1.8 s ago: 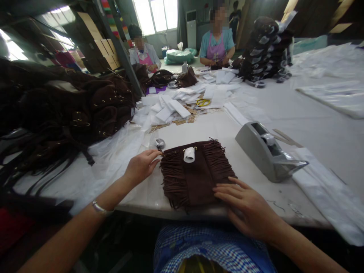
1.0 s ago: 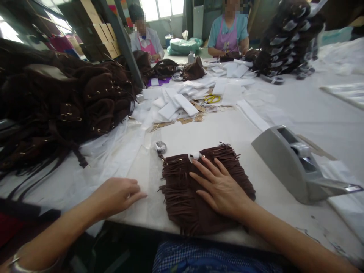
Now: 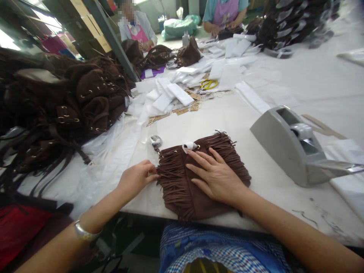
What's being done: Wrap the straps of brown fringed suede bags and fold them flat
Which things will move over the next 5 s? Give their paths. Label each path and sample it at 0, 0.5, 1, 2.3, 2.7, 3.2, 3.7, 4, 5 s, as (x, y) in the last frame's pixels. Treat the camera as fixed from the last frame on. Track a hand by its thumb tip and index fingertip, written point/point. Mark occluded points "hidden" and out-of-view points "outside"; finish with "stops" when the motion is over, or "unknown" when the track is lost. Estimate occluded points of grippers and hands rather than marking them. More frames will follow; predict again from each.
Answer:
left hand: (158, 174)/(154, 174) (175, 196)/(181, 192) (162, 199)/(169, 186) (150, 209)/(161, 201) (150, 188)/(154, 190) (169, 172)/(179, 168) (173, 188)/(182, 181) (151, 193)/(157, 195) (183, 222)/(190, 221)

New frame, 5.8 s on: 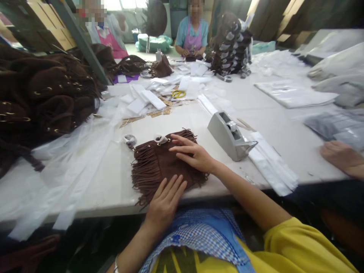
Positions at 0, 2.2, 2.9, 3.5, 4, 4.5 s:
brown fringed suede bag: (166, 167) hidden (192, 142) (165, 160) stops
right hand: (180, 154)/(170, 151) (207, 162)/(210, 164) (206, 156)/(207, 155) (213, 157)/(208, 159) (219, 151)/(211, 145) (216, 166)/(214, 165)

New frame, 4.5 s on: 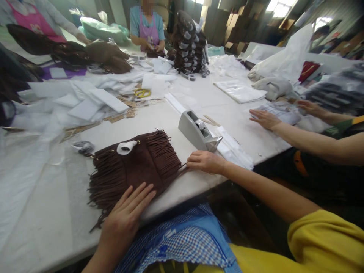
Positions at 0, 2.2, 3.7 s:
left hand: (136, 208)/(154, 192) (144, 205)/(156, 193) (138, 211)/(147, 192)
right hand: (190, 168)/(189, 166) (121, 86)/(120, 84) (166, 199)/(157, 197)

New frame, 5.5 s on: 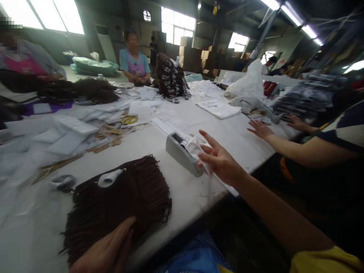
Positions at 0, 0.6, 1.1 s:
translucent white wrapping strip: (206, 168) (137, 232) (135, 205)
left hand: (128, 237)/(131, 215) (122, 231)/(132, 220) (117, 236)/(125, 220)
right hand: (199, 155)/(200, 133) (145, 229)/(144, 231) (153, 164)/(160, 155)

